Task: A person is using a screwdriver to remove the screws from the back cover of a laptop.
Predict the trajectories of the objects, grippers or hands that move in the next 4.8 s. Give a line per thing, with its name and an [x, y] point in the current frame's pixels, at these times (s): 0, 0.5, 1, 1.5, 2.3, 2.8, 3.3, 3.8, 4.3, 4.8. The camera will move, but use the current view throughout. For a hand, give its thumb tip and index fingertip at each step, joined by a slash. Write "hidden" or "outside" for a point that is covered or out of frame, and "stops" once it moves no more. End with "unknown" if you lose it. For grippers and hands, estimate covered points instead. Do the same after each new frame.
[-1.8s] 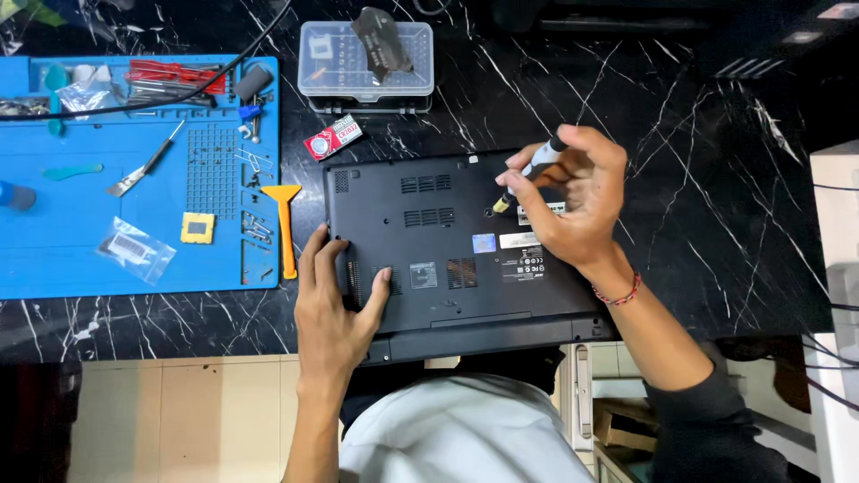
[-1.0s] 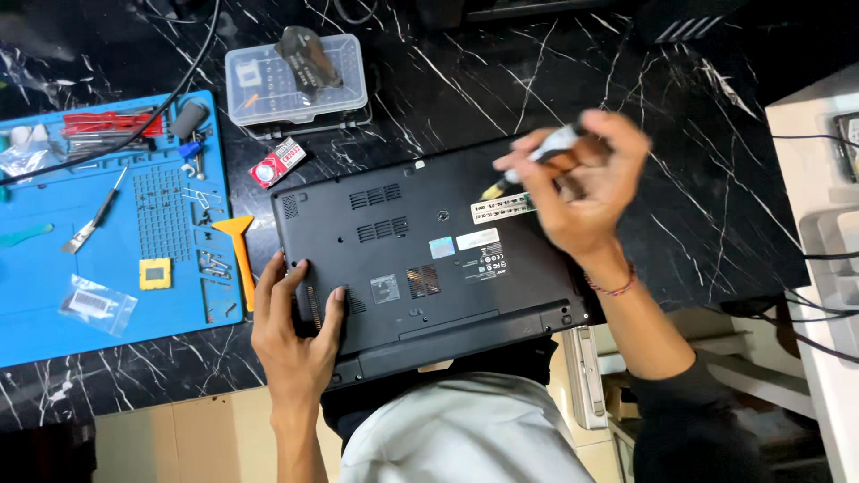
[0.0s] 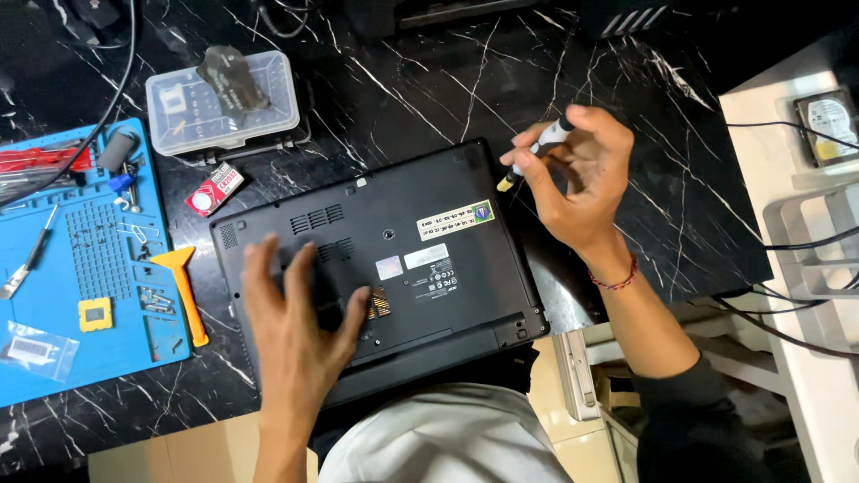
left hand: [363, 292]/[312, 250] [501, 237]/[474, 163] [496, 238]/[473, 161] [482, 242]/[464, 156] [482, 243]/[464, 156] [483, 244]/[463, 158] [483, 244]/[464, 158] [482, 245]/[462, 158] [488, 408]/[514, 344] [511, 337]/[489, 363]
right hand: [521, 151]/[568, 117] [542, 159]/[575, 133] [544, 151]/[573, 125] [534, 159]/[568, 126] [540, 160]/[574, 120] [522, 170]/[572, 121] [531, 159]/[564, 128] [521, 165]/[566, 128] [524, 166]/[576, 134] [522, 165]/[571, 140]

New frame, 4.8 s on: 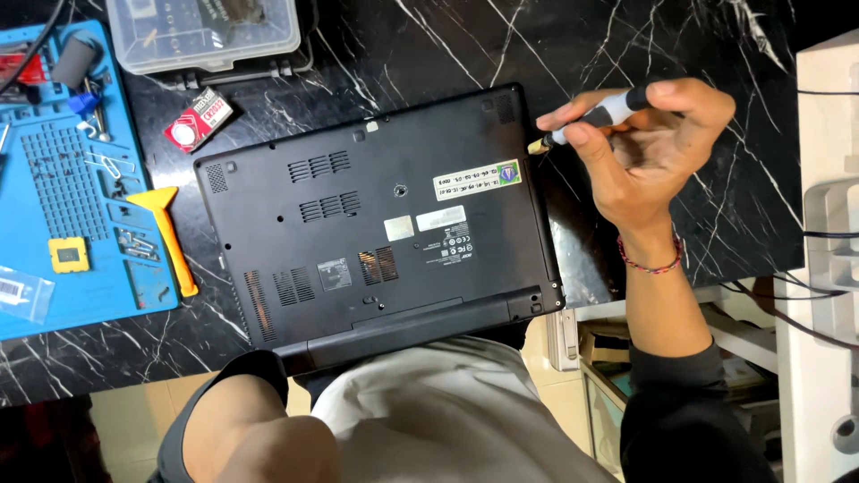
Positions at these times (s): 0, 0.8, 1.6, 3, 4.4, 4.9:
left hand: [551, 341]/[516, 359] [505, 206]/[495, 112] [506, 206]/[498, 117] stops
right hand: [575, 124]/[651, 100] [579, 122]/[649, 88] [598, 120]/[641, 82] [605, 106]/[664, 60] [594, 109]/[654, 66] [577, 116]/[664, 67]

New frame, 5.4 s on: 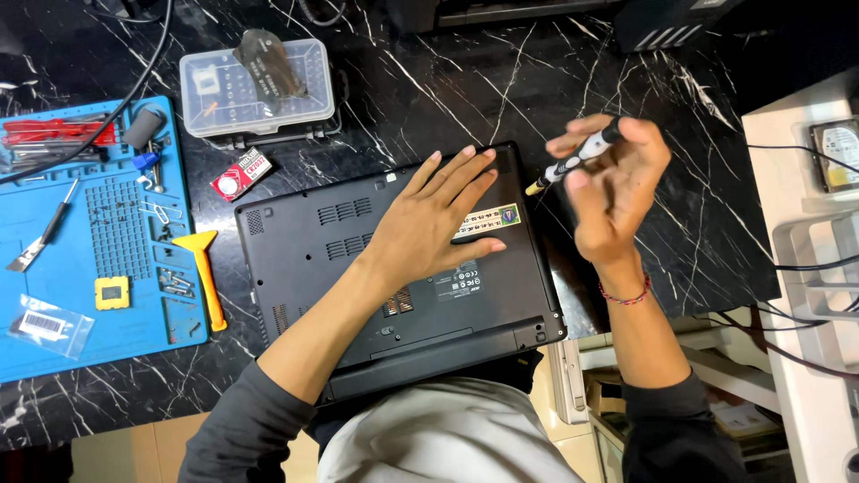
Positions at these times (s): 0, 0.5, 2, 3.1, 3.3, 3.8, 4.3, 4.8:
gray and black precision screwdriver: [573, 160] [576, 159] [610, 147] [387, 187] [300, 194] [150, 206] [80, 197] [80, 197]
tiny laptop screw: hidden hidden [526, 192] [303, 283] [229, 294] [81, 310] hidden hidden
left hand: [507, 247]/[495, 175] [505, 246]/[493, 174] [503, 246]/[493, 174] [288, 300]/[278, 307] [214, 316]/[197, 318] [85, 317]/[80, 315] [79, 239]/[81, 237] [85, 230]/[94, 230]
right hand: [573, 168]/[623, 119] [584, 158]/[631, 115] [606, 150]/[682, 110] [377, 185]/[446, 110] [290, 195]/[345, 116] [130, 202]/[169, 128] [56, 177]/[33, 134] [56, 177]/[37, 144]

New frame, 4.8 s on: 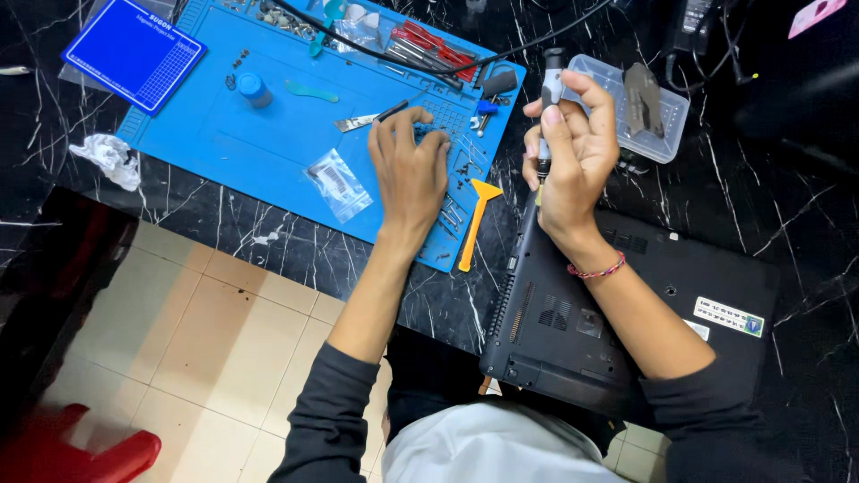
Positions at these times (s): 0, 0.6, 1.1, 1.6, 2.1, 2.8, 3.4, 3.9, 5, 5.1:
gray and black precision screwdriver: [546, 131] [569, 177] [739, 303] [753, 358] [771, 395] [735, 415] [711, 417] [710, 412] stops
left hand: [442, 140]/[445, 144] [540, 217]/[549, 217] [671, 350]/[673, 341] [564, 288]/[572, 288] [582, 297]/[582, 302] [588, 308]/[588, 314] [591, 311]/[596, 314] [614, 334]/[617, 333] [606, 332]/[613, 327] [606, 332]/[613, 327]
right hand: [550, 110]/[563, 82] [576, 155]/[582, 122] [729, 294]/[787, 252] [741, 345]/[839, 352] [754, 382]/[855, 412] [704, 406]/[793, 434] [691, 419]/[736, 429] [696, 414]/[732, 420] [702, 415]/[752, 424] [706, 415]/[756, 417]

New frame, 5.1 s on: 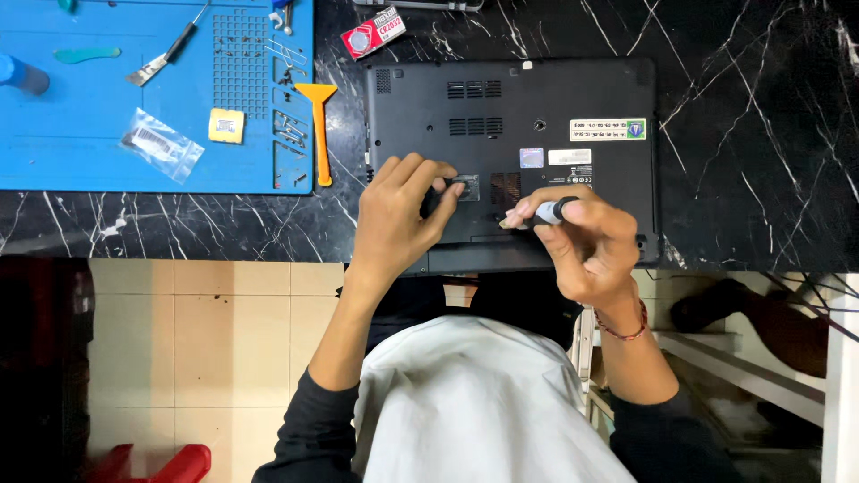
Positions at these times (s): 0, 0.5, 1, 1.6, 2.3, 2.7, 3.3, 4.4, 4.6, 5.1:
gray and black precision screwdriver: [540, 215] [553, 199] [537, 218] [544, 206] [533, 221] [538, 213] [543, 204] [535, 205] [537, 196] [540, 190]
right hand: [543, 225]/[565, 203] [557, 210]/[599, 177] [526, 230]/[558, 212] [548, 217]/[580, 189] [515, 244]/[556, 218] [510, 239]/[571, 203] [549, 214]/[575, 185] [521, 217]/[567, 187] [554, 213]/[572, 163] [549, 199]/[576, 156]

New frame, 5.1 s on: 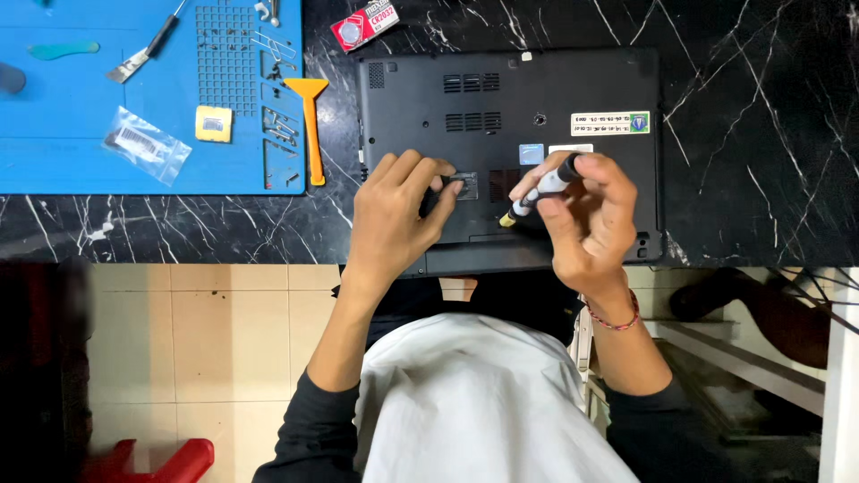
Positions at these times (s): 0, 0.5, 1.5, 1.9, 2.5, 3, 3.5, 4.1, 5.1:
gray and black precision screwdriver: [541, 190] [538, 201] [570, 168] [578, 166] [589, 155] [444, 92] [321, 36] outside outside
tiny laptop screw: hidden hidden hidden [501, 229] [492, 202] [344, 169] [246, 137] hidden hidden
left hand: [452, 184]/[452, 175] [451, 185]/[452, 174] [490, 240]/[514, 203] [498, 239]/[517, 198] [494, 210]/[483, 205] [337, 183]/[331, 174] [245, 149]/[246, 140] [202, 65]/[210, 59] [211, 65]/[204, 48]
right hand: [550, 199]/[579, 155] [521, 228]/[575, 179] [571, 168]/[633, 118] [587, 163]/[656, 113] [600, 149]/[676, 110] [451, 72]/[531, 14] [309, 11]/outside outside outside

